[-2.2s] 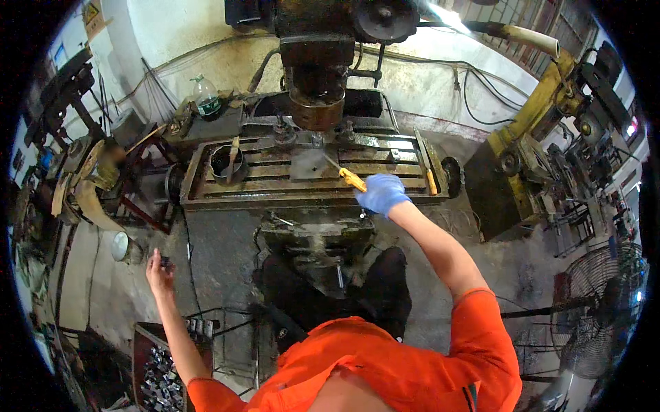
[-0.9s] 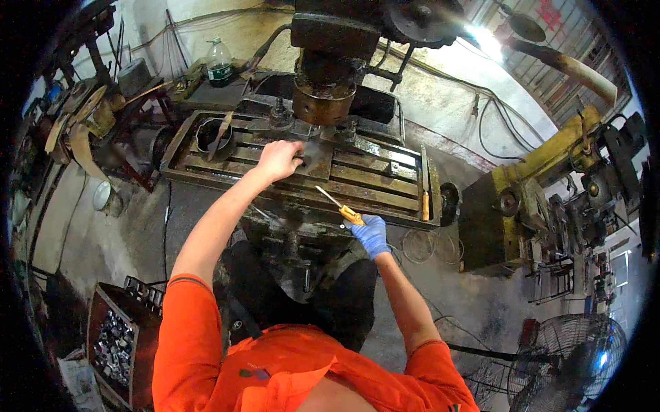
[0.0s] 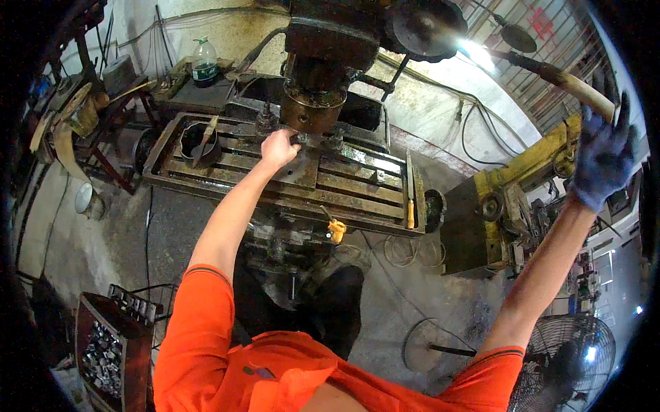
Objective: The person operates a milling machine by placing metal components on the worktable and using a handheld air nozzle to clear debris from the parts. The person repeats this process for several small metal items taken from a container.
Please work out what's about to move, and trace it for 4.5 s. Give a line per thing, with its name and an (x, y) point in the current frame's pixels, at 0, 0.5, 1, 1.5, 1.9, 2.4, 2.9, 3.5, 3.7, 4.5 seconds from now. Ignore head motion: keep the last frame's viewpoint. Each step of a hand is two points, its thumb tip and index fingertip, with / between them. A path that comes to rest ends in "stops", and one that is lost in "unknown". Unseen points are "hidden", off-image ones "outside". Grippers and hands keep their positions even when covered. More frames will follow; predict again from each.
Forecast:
wooden-handled brush: (205, 138) (205, 138) (205, 138) (205, 138) (198, 140) (236, 143) (280, 139) (287, 149) (293, 153) (296, 151)
long machine feed lever: (552, 74) (513, 128) (499, 136) (493, 140) (492, 136) (490, 133) (493, 139) (481, 143) (477, 147) (476, 146)
left hand: (299, 147)/(296, 134) (294, 147)/(285, 139) (296, 147)/(284, 143) (226, 144)/(221, 128) (194, 155)/(192, 145) (216, 147)/(217, 143) (271, 142)/(271, 138) (272, 152)/(271, 148) (275, 156)/(276, 151) (273, 159)/(273, 155)
right hand: (630, 125)/(613, 86) (575, 190)/(558, 165) (552, 199)/(528, 180) (541, 205)/(515, 194) (534, 205)/(514, 187) (529, 193)/(518, 189) (542, 207)/(519, 197) (508, 201)/(495, 196) (513, 213)/(491, 204) (506, 216)/(487, 205)

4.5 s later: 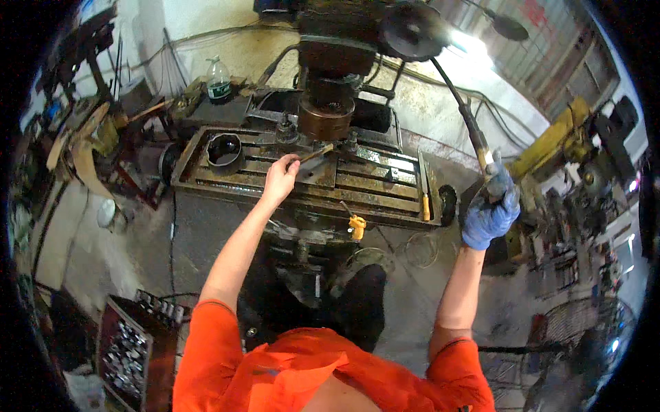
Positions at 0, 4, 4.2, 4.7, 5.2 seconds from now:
yellow air blow gun: (357, 225) (357, 225) (357, 225) (408, 210) (342, 259)
wooden-handled brush: (317, 153) (222, 148) stops
long machine feed lever: (475, 134) hidden (535, 56) stops
right hand: (509, 194)/(491, 186) (385, 242)/(392, 237) (357, 240)/(362, 236) (389, 218)/(401, 211) (355, 274)/(370, 263)

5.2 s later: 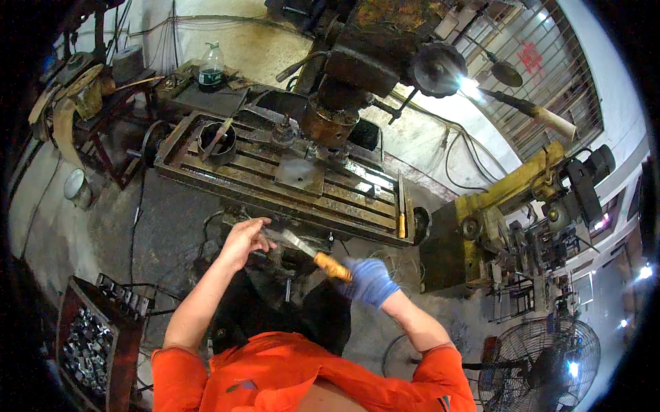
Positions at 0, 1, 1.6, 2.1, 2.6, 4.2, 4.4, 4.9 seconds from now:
yellow air blow gun: (328, 265) (322, 214) (286, 264) (289, 270) (289, 277) (335, 234) stops
small metal block: hidden hidden hidden hidden (84, 312) (304, 164) (309, 155) (308, 151)
left hand: (259, 221)/(268, 220) (240, 222)/(248, 221) (137, 271)/(136, 255) (92, 308)/(85, 310) (87, 316)/(82, 312) (300, 168)/(301, 161) (304, 161)/(303, 154) (307, 158)/(306, 146)
right hand: (335, 280)/(350, 271) (327, 234)/(343, 234) (292, 284)/(300, 274) (295, 290)/(299, 280) (294, 297)/(293, 283) (350, 256)/(355, 250) (379, 260)/(381, 256) (566, 131)/(573, 117)

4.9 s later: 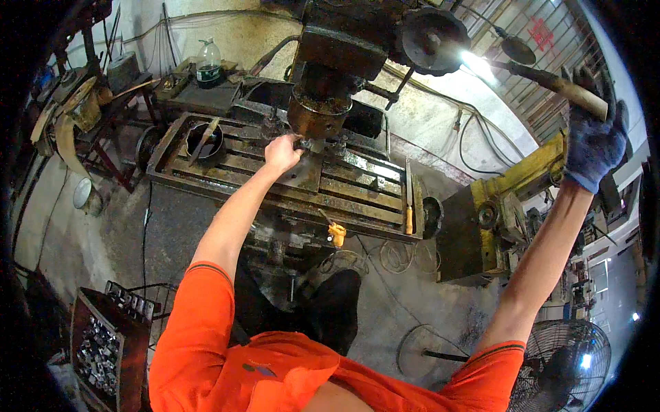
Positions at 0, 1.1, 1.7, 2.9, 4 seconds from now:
wooden-handled brush: (204, 138) (204, 138) (197, 143) (238, 155) (213, 136)
long machine feed lever: (552, 81) (487, 152) (492, 147) (492, 150) (476, 159)
left hand: (302, 151)/(300, 139) (280, 150)/(278, 138) (188, 158)/(186, 149) (211, 159)/(217, 161) (199, 150)/(198, 146)
right hand: (593, 118)/(599, 100) (522, 209)/(501, 201) (527, 203)/(507, 194) (529, 207)/(510, 196) (507, 215)/(485, 206)

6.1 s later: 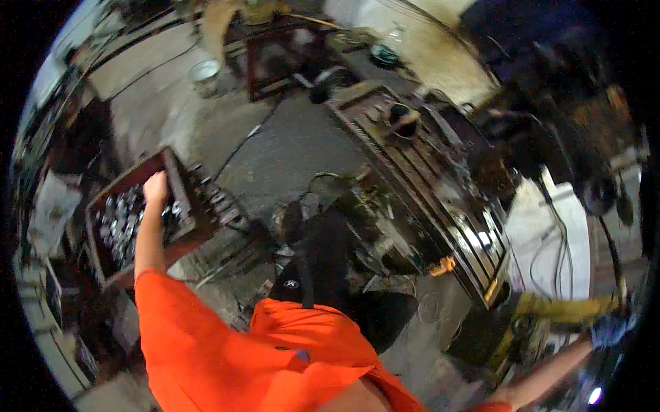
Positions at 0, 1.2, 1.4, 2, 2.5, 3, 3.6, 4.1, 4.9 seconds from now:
yellow air blow gun: (443, 267) (486, 275) (463, 246) (450, 234) (479, 267) (442, 263) stops
long machine feed lever: (618, 278) (626, 262) (626, 262) (626, 262) (626, 262) (626, 262) (626, 262) (601, 278) (586, 278)
small metal block: hidden (211, 114) (292, 131) (386, 191) (448, 186) (450, 186) (456, 177) stops
left hand: (163, 180)/(164, 180) (196, 109)/(201, 114) (283, 117)/(284, 123) (394, 182)/(387, 183) (445, 191)/(448, 186) (447, 189)/(449, 184) (455, 182)/(458, 170) (458, 183)/(458, 173) (456, 181)/(451, 172)

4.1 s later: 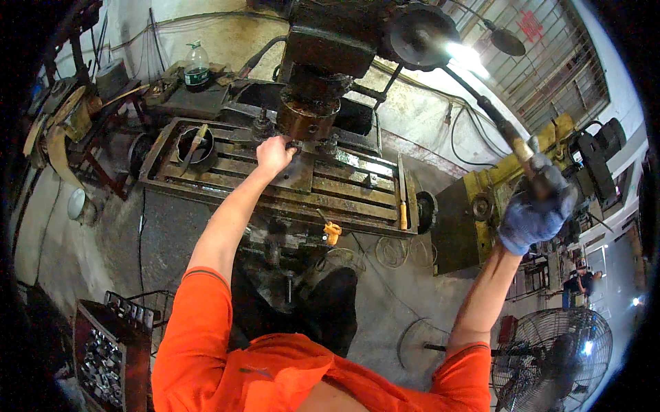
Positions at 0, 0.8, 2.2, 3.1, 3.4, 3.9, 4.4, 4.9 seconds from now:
long machine feed lever: (509, 132) (487, 147) (466, 178) (493, 153) (507, 153) (540, 109) (537, 88) (537, 88)
small metal block: (292, 145) (290, 145) (98, 241) (97, 315) (100, 316) hidden hidden hidden
left hand: (294, 150)/(289, 141) (292, 150)/(282, 146) (102, 242)/(100, 230) (103, 320)/(95, 314) (106, 318)/(98, 312) (103, 317)/(98, 313) (100, 323)/(90, 319) (102, 323)/(98, 317)
right hand: (566, 198)/(547, 174) (527, 202)/(503, 201) (476, 200)/(475, 180) (502, 171)/(516, 169) (518, 163)/(528, 161) (585, 139)/(585, 128) (568, 182)/(569, 157) (327, 241)/(328, 240)

